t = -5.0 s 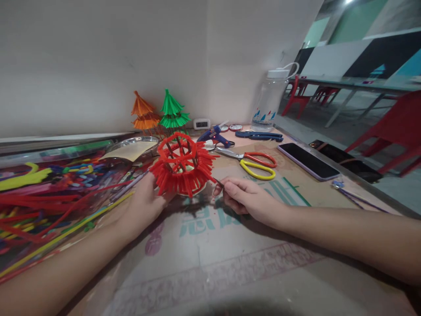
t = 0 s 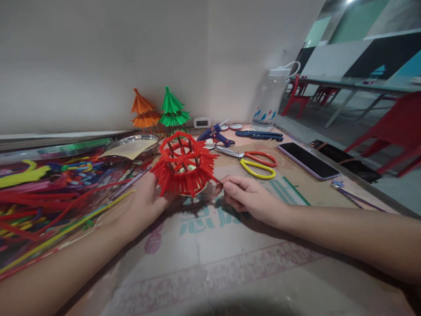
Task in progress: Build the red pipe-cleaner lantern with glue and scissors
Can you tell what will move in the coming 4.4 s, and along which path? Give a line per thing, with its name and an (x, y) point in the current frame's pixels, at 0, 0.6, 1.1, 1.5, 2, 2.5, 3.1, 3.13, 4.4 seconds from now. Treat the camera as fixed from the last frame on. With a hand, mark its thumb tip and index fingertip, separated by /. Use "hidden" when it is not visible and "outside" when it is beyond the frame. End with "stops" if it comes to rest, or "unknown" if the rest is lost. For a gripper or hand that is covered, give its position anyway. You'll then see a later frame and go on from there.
left hand: (179, 186)/(175, 176) (178, 186)/(177, 177) (177, 186)/(175, 176) (178, 186)/(176, 175) (182, 184)/(179, 174) (182, 181)/(178, 168) (182, 183)/(181, 170) stops
right hand: (221, 183)/(217, 195) (220, 183)/(217, 195) (221, 182)/(219, 195) (220, 181)/(219, 195) (221, 178)/(216, 193) (220, 176)/(215, 189) (221, 175)/(215, 188) (221, 175)/(215, 188) (222, 174)/(220, 187)

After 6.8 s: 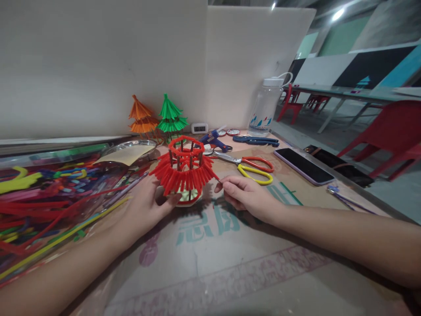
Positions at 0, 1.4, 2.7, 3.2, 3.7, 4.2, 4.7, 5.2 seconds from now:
red pipe-cleaner lantern: (186, 171) (183, 174) (174, 168) (175, 172) stops
left hand: (178, 191)/(178, 177) (181, 191)/(179, 176) (175, 190)/(173, 182) (175, 192)/(176, 185) (174, 193)/(176, 187) (175, 191)/(177, 184) stops

